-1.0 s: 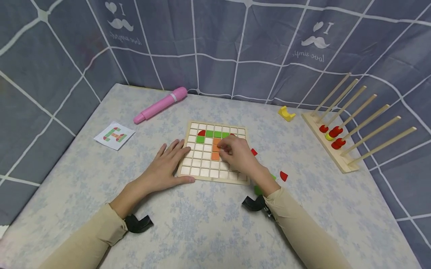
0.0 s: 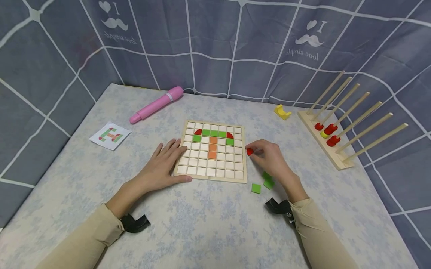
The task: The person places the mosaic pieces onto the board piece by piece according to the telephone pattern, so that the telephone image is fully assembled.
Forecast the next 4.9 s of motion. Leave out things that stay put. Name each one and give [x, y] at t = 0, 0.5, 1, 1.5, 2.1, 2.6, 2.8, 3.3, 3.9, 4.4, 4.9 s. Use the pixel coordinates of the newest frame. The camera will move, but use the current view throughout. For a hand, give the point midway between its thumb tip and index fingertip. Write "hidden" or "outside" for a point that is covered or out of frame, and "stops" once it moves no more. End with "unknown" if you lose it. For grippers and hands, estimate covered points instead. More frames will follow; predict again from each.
red quarter-circle tile: [250, 152] [251, 155] [222, 151] [202, 153] stops
right hand: [247, 152] [249, 157] [220, 153] [200, 154] [199, 156] [225, 156] [243, 155] [273, 167] [276, 169] stops

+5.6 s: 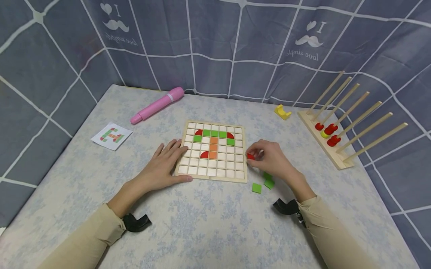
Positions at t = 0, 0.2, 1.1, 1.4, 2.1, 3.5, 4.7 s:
red quarter-circle tile: [251, 157] [231, 154] [222, 156] stops
green square tile: [269, 184] [269, 184] [269, 184] [269, 184] [270, 182] [239, 163] [221, 164]
right hand: [245, 159] [226, 157] [227, 158] [246, 161] [265, 180] [238, 161] [224, 164]

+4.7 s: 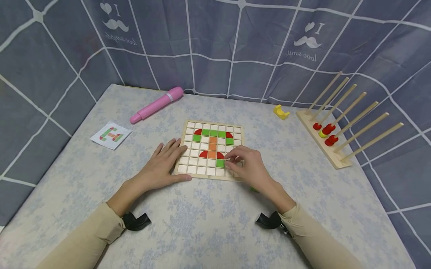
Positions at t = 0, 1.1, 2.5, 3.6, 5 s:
green square tile: [220, 163] [230, 157] stops
green square tile: hidden [264, 174] [225, 159] stops
green square tile: [254, 189] [254, 189] [254, 189] [255, 188] [222, 157]
wooden mosaic grid board: [212, 150] [212, 150] [225, 148] stops
right hand: [223, 163] [261, 176] [221, 161] [251, 183] [217, 161]

